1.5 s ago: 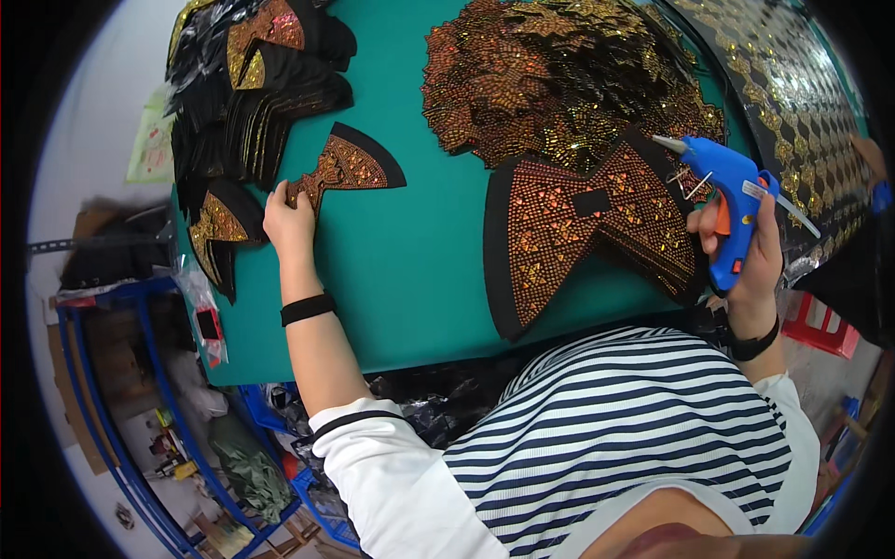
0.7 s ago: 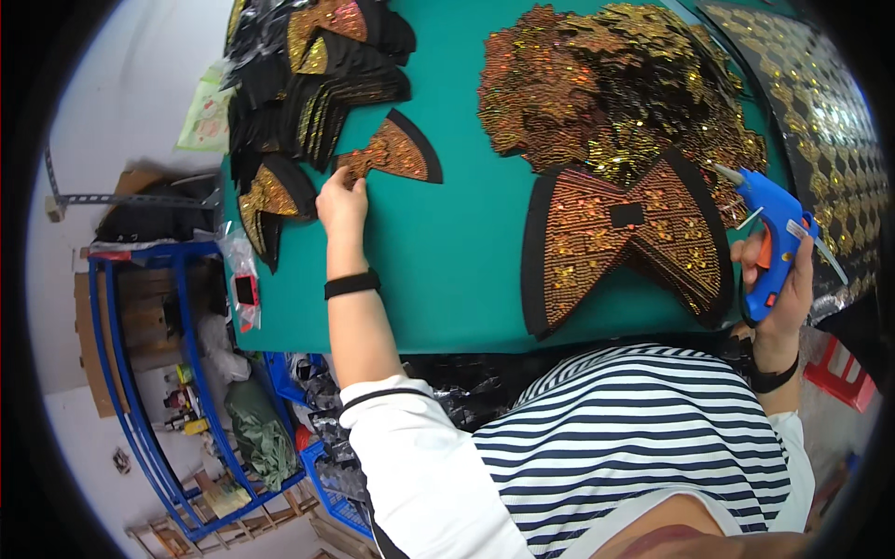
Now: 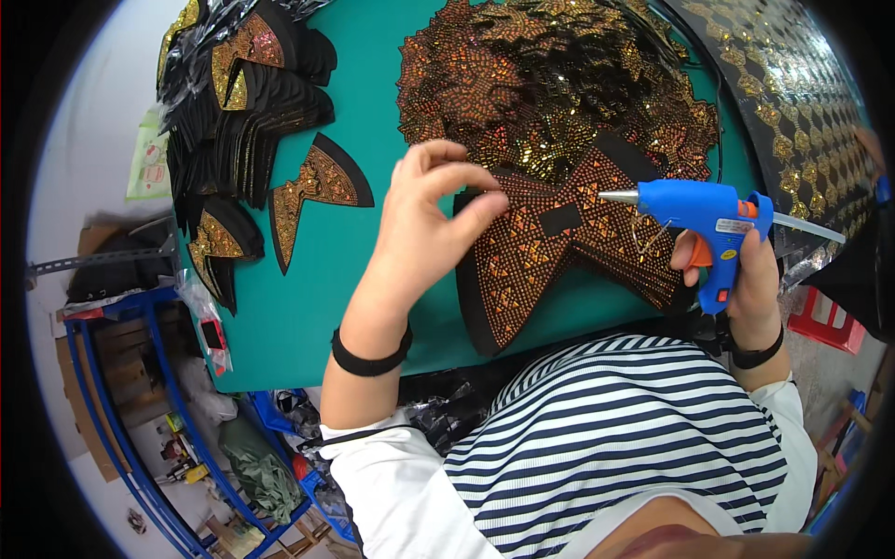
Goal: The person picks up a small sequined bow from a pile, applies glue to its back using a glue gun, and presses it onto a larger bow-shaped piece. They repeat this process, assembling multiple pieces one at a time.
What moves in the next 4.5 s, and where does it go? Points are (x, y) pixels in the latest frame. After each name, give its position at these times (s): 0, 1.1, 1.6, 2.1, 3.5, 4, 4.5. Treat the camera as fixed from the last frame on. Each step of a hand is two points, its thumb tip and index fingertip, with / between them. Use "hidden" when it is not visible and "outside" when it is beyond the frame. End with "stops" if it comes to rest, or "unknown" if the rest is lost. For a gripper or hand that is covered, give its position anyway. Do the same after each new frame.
blue hot glue gun: (703, 219) (702, 210) (691, 207) (673, 226) (657, 212) (646, 226) (618, 192)
small rhinestone bow: hidden (473, 78) (460, 108) (466, 173) (481, 185) stops
left hand: (491, 192)/(485, 169) (443, 93)/(442, 87) (430, 103)/(428, 100) (423, 178)/(424, 169) (443, 190)/(443, 178) stops
right hand: (760, 226)/(690, 205) (754, 219)/(688, 200) (747, 219)/(682, 195) (721, 234)/(671, 214) (692, 231)/(670, 210) (665, 283)/(664, 200) (628, 217)/(624, 176)

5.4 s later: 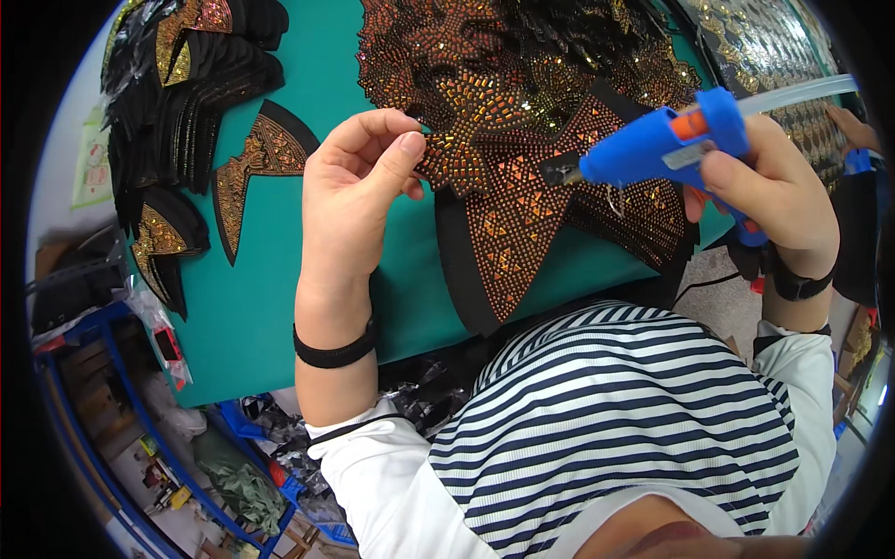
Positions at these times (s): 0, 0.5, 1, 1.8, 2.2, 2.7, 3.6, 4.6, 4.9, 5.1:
blue hot glue gun: (674, 147) (713, 136) (694, 154) (692, 160) (700, 171) (712, 188) (693, 169) (693, 167) (696, 174) (698, 175)
small rhinestone bow: (468, 129) (586, 194) (559, 173) (560, 174) (565, 168) stops
left hand: (418, 136)/(417, 124) (561, 181)/(561, 163) (528, 158)/(527, 139) (520, 156)/(523, 132) (573, 249)/(573, 177) (570, 257)/(563, 177) (558, 255)/(559, 169) (531, 236)/(558, 182) (559, 258)/(566, 173) (564, 256)/(567, 170)
right hand: (695, 177)/(665, 137) (769, 124)/(696, 111) (752, 138)/(671, 138) (755, 144)/(672, 140) (761, 159)/(680, 142) (764, 171)/(698, 150) (756, 156)/(676, 147) (760, 160)/(677, 145) (756, 167)/(677, 151) (754, 167)/(677, 150)

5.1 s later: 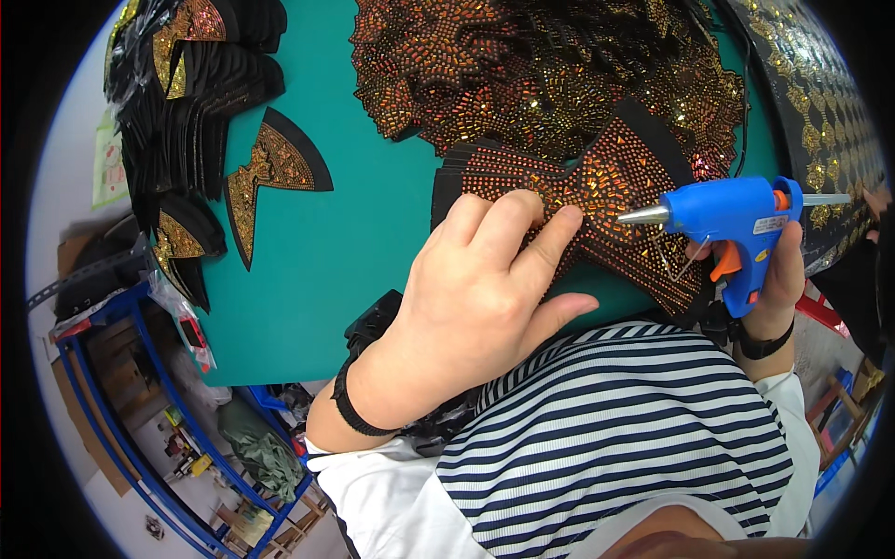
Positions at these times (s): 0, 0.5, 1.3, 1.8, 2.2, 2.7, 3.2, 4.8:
blue hot glue gun: (734, 219) (731, 217) (727, 215) (732, 218) (730, 214) (730, 193) (747, 193) (718, 210)
large rhinestone bow with black edges: (572, 198) (572, 198) (572, 198) (572, 198) (572, 198) (572, 203) (403, 202) (251, 175)
small rhinestone bow: (572, 197) (572, 197) (572, 197) (572, 197) (572, 197) (573, 201) (405, 200) (251, 175)
left hand: (568, 304)/(578, 213) (569, 301)/(570, 208) (544, 261)/(566, 209) (558, 277)/(565, 203) (482, 219)/(461, 160) (467, 240)/(452, 192) (310, 217)/(293, 169) (408, 74)/(403, 58)
right hand: (800, 223)/(714, 183) (803, 226)/(716, 180) (801, 222)/(711, 182) (803, 224)/(713, 183) (797, 217)/(710, 181) (789, 198)/(715, 167) (802, 196)/(730, 163) (783, 219)/(700, 188)

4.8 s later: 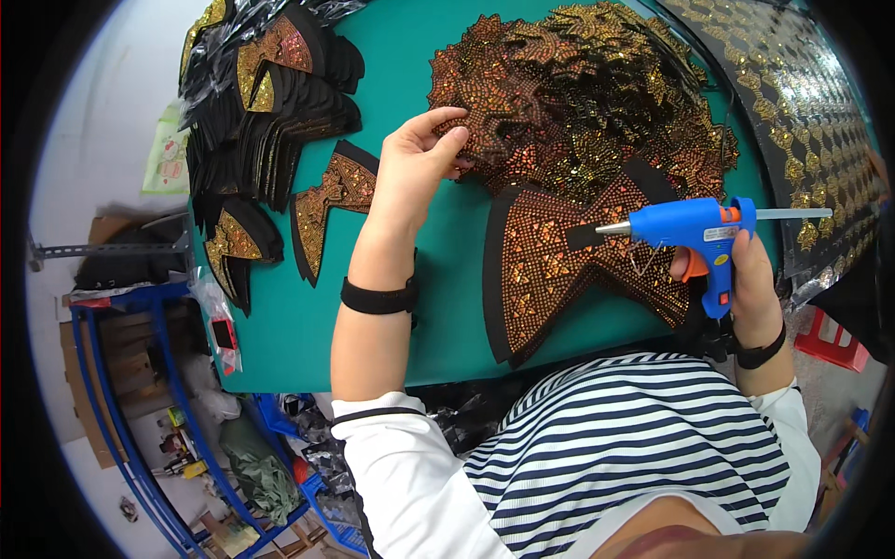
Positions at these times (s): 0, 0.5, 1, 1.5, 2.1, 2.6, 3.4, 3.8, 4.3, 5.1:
blue hot glue gun: (696, 233) (692, 237) (689, 234) (672, 230) (668, 226) (661, 236) (664, 209) (669, 247) (697, 195) (696, 221)
small rhinestone bow: hidden (474, 125) (453, 146) (455, 173) (453, 190) (446, 192) (473, 201) (481, 203) (545, 251) (585, 245)
left hand: (471, 133)/(466, 121) (469, 126)/(465, 92) (424, 134)/(425, 122) (431, 168)/(427, 146) (414, 185)/(415, 158) (410, 203)/(403, 162) (434, 210)/(427, 170) (445, 213)/(438, 172) (508, 238)/(501, 203) (546, 233)/(535, 218)
right hand: (746, 231)/(684, 221) (744, 231)/(682, 221) (732, 239)/(686, 219) (705, 245)/(673, 207) (695, 249)/(672, 219) (677, 277)/(670, 226) (675, 223)/(671, 219) (682, 297)/(676, 232) (727, 185)/(689, 196) (747, 209)/(684, 210)

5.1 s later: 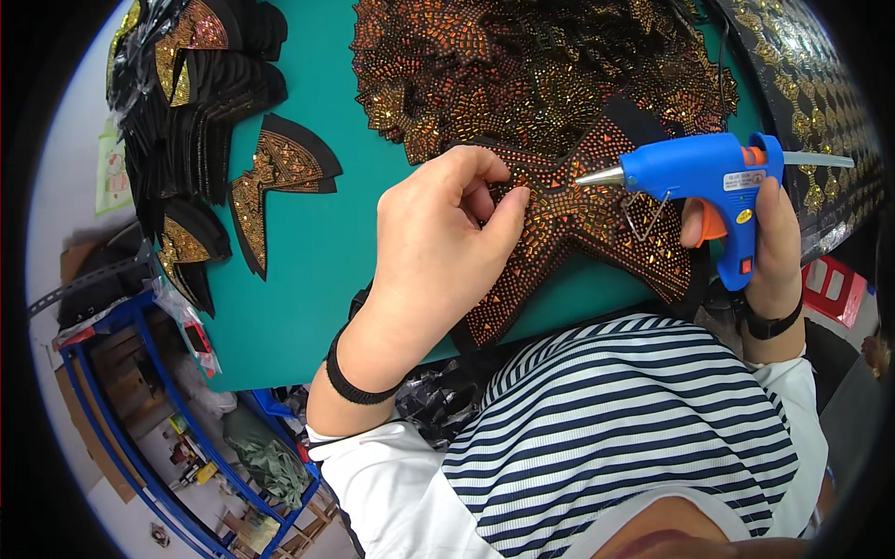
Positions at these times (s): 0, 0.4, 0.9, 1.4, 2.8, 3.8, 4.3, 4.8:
blue hot glue gun: (706, 180) (713, 186) (714, 195) (711, 192) (718, 199) (712, 187) (717, 179) (731, 175)
large rhinestone bow with black edges: (566, 204) (566, 204) (566, 204) (566, 204) (566, 204) (566, 204) (566, 204) (326, 186)
small rhinestone bow: (562, 204) (565, 200) (563, 197) (563, 197) (563, 197) (563, 197) (563, 197) (326, 187)
left hand: (510, 193)/(495, 176) (557, 268)/(562, 208) (569, 283)/(561, 202) (567, 293)/(558, 200) (568, 283)/(569, 209) (468, 214)/(451, 173) (460, 225)/(432, 171) (271, 225)/(258, 208)
right hand: (774, 174)/(689, 163) (779, 187)/(694, 171) (784, 187)/(693, 173) (780, 189)/(690, 172) (789, 200)/(700, 172) (783, 192)/(691, 173) (780, 185)/(695, 165) (788, 176)/(703, 153)

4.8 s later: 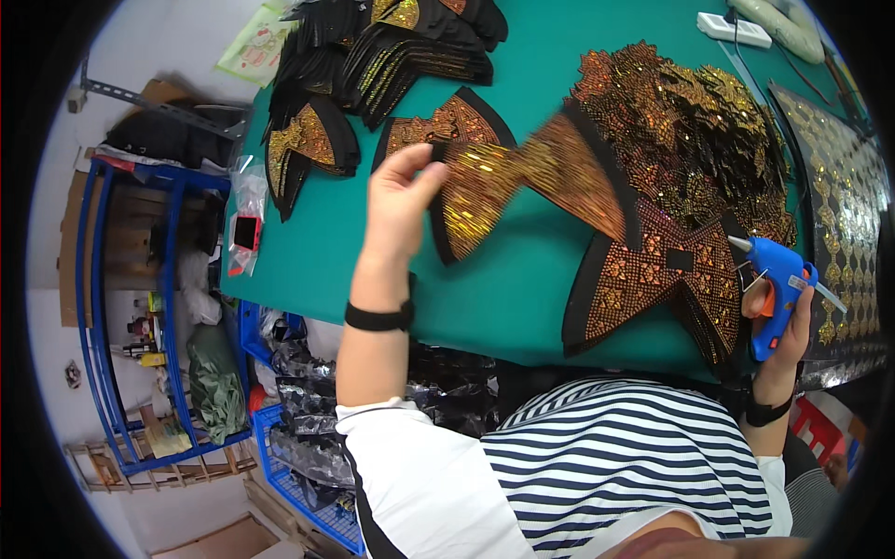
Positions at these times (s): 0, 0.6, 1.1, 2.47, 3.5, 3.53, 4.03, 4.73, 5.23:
blue hot glue gun: (780, 279) (777, 281) (762, 282) (760, 283) (761, 283) (763, 283) (760, 279) stops
large rhinestone bow with black edges: (520, 165) (435, 126) stops
small rhinestone bow: (520, 165) (435, 126) stops
left hand: (442, 167)/(437, 147) (376, 134)/(365, 121) (623, 136)/(616, 109) (630, 115)/(645, 88) (614, 88)/(598, 67) (613, 94)/(591, 73) (614, 113)/(608, 105) (629, 109)/(633, 92) (635, 116)/(631, 98)
right hand: (815, 286)/(767, 261) (811, 286)/(761, 273) (801, 289)/(752, 267) (798, 292)/(753, 269) (803, 292)/(752, 267) (803, 292)/(752, 268) (801, 290)/(758, 265) (793, 296)/(757, 270) (783, 293)/(758, 265)

